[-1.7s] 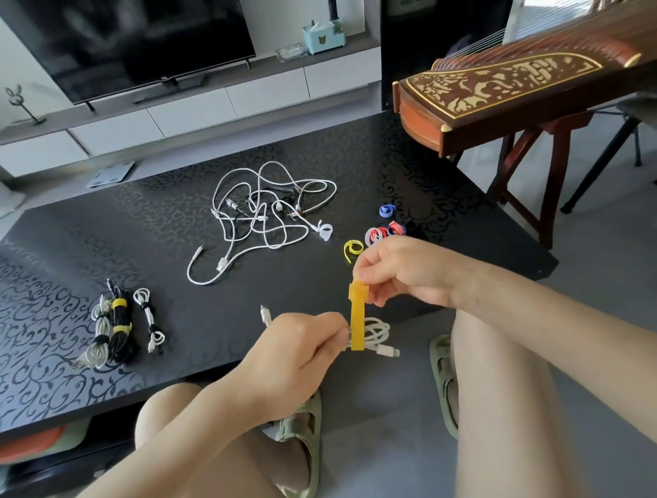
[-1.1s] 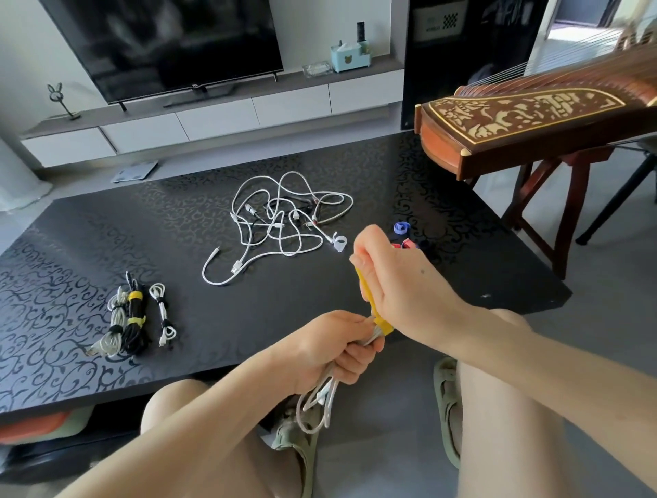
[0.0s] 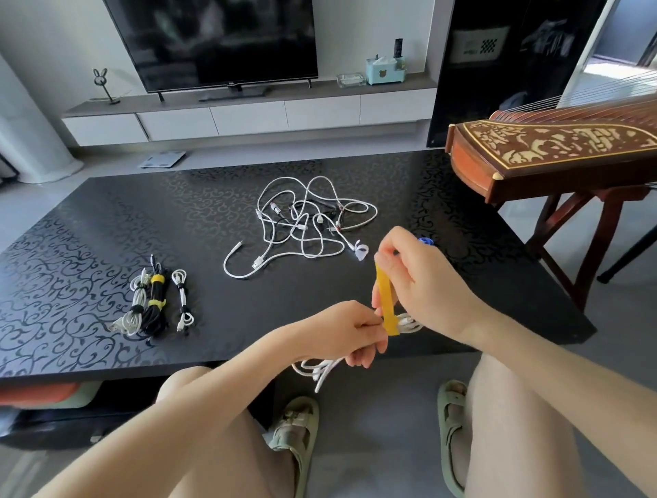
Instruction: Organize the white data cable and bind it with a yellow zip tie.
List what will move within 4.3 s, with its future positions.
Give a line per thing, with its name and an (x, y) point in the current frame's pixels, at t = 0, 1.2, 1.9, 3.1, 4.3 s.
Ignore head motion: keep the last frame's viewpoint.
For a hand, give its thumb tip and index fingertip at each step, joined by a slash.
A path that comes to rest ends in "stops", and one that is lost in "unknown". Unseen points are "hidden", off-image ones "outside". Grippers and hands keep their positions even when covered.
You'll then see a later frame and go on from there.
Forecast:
folded white data cable: (354, 344) (367, 304) (334, 292) (355, 308) (383, 247)
orange-yellow cable tie: (387, 305) (383, 273) (358, 250) (384, 269) (374, 255)
left hand: (383, 326)/(376, 351) (365, 260)/(376, 279) (346, 251)/(353, 249) (376, 272)/(384, 295) (355, 271)/(361, 272)
right hand: (375, 250)/(381, 266) (397, 241)/(400, 240) (388, 258)/(374, 269) (423, 225)/(406, 223) (383, 259)/(375, 291)

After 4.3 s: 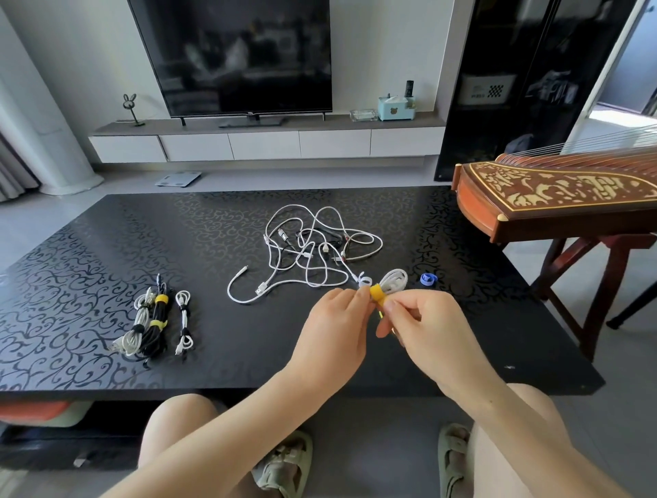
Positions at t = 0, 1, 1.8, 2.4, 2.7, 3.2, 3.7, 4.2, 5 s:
folded white data cable: (386, 286) (408, 309) (355, 317) (316, 290) (336, 292) (322, 287) (321, 309) (359, 318) (358, 296)
orange-yellow cable tie: (377, 294) (387, 310) (381, 343) (321, 325) (324, 329) (330, 338) (318, 350) (325, 369) hidden
light yellow cable tie: hidden hidden (393, 301) (367, 294) (354, 291) (358, 305) (389, 328) (346, 288) (359, 323)
left hand: (357, 307)/(362, 309) (369, 325)/(376, 326) (370, 306)/(378, 341) (334, 281)/(324, 297) (348, 308)/(350, 298) (355, 282)/(349, 299) (339, 283)/(356, 314) (347, 290)/(345, 346) (336, 278)/(349, 296)
right hand: (386, 298)/(376, 331) (375, 306)/(405, 331) (373, 346)/(368, 341) (381, 298)/(384, 297) (354, 287)/(353, 290) (360, 292)/(351, 307) (384, 328)/(374, 344) (363, 315)/(356, 325) (386, 334)/(374, 347)

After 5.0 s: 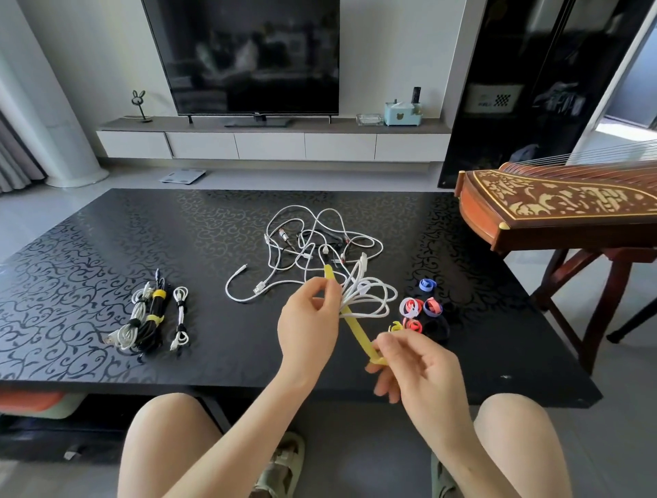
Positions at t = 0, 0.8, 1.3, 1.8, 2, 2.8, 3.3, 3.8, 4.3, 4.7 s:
folded white data cable: (354, 298) (310, 354) (421, 304) (369, 299) (368, 301) (414, 317) (320, 320) (383, 300) (382, 317) (416, 286)
light yellow cable tie: (354, 324) (383, 302) (412, 289) (405, 292) (397, 298) (403, 305) (409, 278) (423, 300) (418, 303) (426, 323)
left hand: (333, 279)/(345, 298) (373, 283)/(383, 296) (404, 282)/(406, 280) (396, 287)/(403, 283) (390, 286)/(400, 282) (392, 295)/(407, 289) (382, 287)/(396, 287) (402, 295)/(395, 305) (391, 301)/(393, 317) (394, 301)/(395, 301)
right hand: (381, 337)/(369, 350) (395, 284)/(382, 283) (423, 264)/(408, 248) (408, 267)/(400, 263) (403, 276)/(390, 268) (413, 281)/(405, 276) (436, 256)/(425, 256) (447, 326)/(451, 343) (435, 317)/(401, 315) (444, 348)/(386, 324)

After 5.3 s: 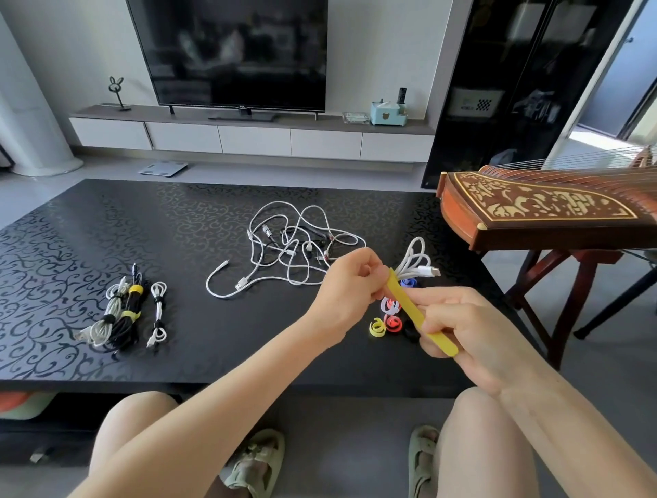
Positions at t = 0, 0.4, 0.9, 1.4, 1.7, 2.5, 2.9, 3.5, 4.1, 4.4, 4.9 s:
folded white data cable: (404, 270) (375, 296) (418, 375) (406, 383) (359, 372) (409, 369) (411, 387) (372, 396) (341, 403) (350, 361) (296, 307)
orange-yellow cable tie: (338, 327) (338, 323) (335, 349) (332, 378) (331, 397) hidden hidden hidden (323, 415) (329, 348) (294, 284)
light yellow cable tie: (413, 310) (403, 304) (398, 355) (384, 363) (394, 367) (393, 363) (393, 378) (380, 371) (378, 377) (377, 380) hidden
left hand: (381, 269)/(378, 281) (379, 286)/(368, 280) (387, 358)/(373, 341) (369, 372)/(349, 364) (366, 367)/(339, 337) (388, 352)/(368, 348) (388, 361)/(371, 374) (368, 364)/(340, 362) (362, 386)/(381, 404) (345, 337)/(358, 375) (297, 312)/(306, 317)
right hand: (420, 326)/(372, 301) (411, 323)/(397, 321) (395, 326)/(381, 330) (371, 318)/(372, 315) (403, 362)/(393, 374) (424, 313)/(392, 384) (378, 359)/(375, 359) (362, 333)/(356, 289) (390, 376)/(375, 344) (374, 379)/(360, 355) (294, 318)/(305, 284)

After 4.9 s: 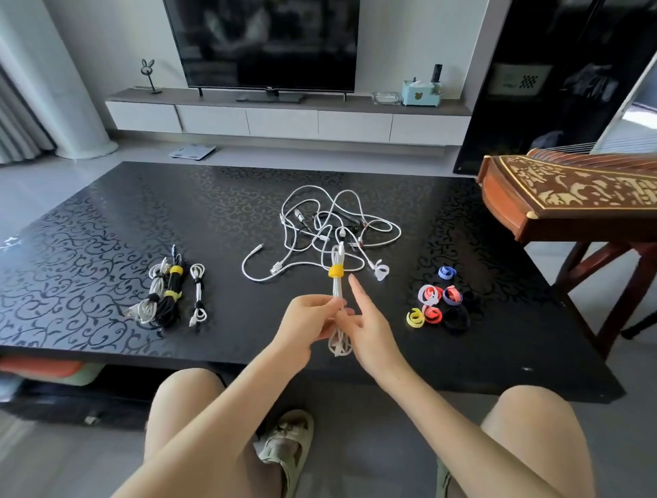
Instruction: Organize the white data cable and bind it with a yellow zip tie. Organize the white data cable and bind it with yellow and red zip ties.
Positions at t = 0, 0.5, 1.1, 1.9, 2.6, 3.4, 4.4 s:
folded white data cable: (338, 295) (204, 285) (246, 252) (278, 242) (245, 268) (200, 299) (200, 299)
orange-yellow cable tie: (337, 271) (209, 272) (276, 253) (303, 236) (250, 254) (206, 275) (206, 275)
light yellow cable tie: hidden hidden (282, 296) hidden hidden (208, 299) (208, 299)
thick white data cable: (333, 225) (333, 225) (333, 225) (333, 225) (333, 225) (333, 225) (335, 206)
thin white data cable: (277, 267) (277, 267) (277, 267) (277, 267) (277, 267) (276, 266) (323, 202)
left hand: (339, 300)/(348, 305) (220, 282)/(214, 297) (292, 279)/(293, 287) (320, 274)/(333, 283) (262, 280)/(249, 301) (263, 272)/(253, 264) (320, 134)/(335, 147)
right hand: (337, 306)/(347, 272) (319, 328)/(315, 329) (282, 298)/(292, 294) (321, 282)/(324, 270) (325, 298)/(328, 289) (354, 276)/(354, 272) (355, 193)/(350, 207)

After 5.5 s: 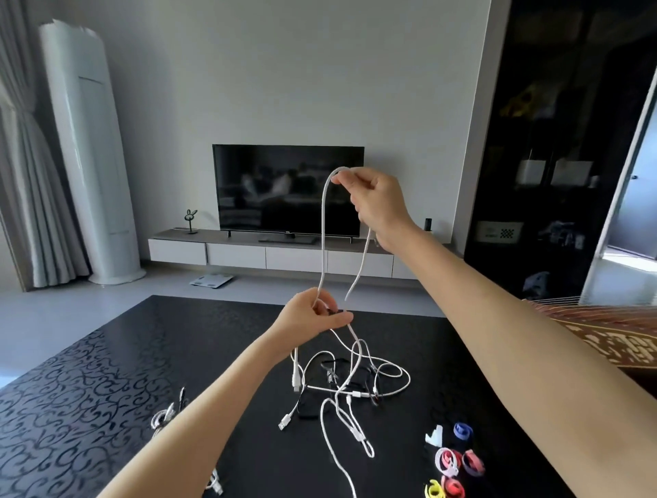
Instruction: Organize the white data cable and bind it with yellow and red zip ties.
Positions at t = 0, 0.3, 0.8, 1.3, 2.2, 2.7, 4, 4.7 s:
thick white data cable: (339, 170) (333, 167) (422, 230) (373, 302) (297, 319) (314, 281) (346, 312) (336, 308)
left hand: (350, 314)/(334, 310) (333, 291)/(330, 303) (303, 329)/(291, 343) (298, 299)/(319, 298) (264, 256)/(266, 261) (319, 244)/(303, 275) (349, 331)/(365, 332) (342, 299)/(345, 313)
right hand: (342, 174)/(333, 183) (333, 174)/(323, 180) (423, 211)/(421, 229) (374, 313)/(358, 310) (341, 361)/(336, 371) (342, 275)/(336, 283) (362, 271)/(359, 264) (366, 265)/(360, 259)

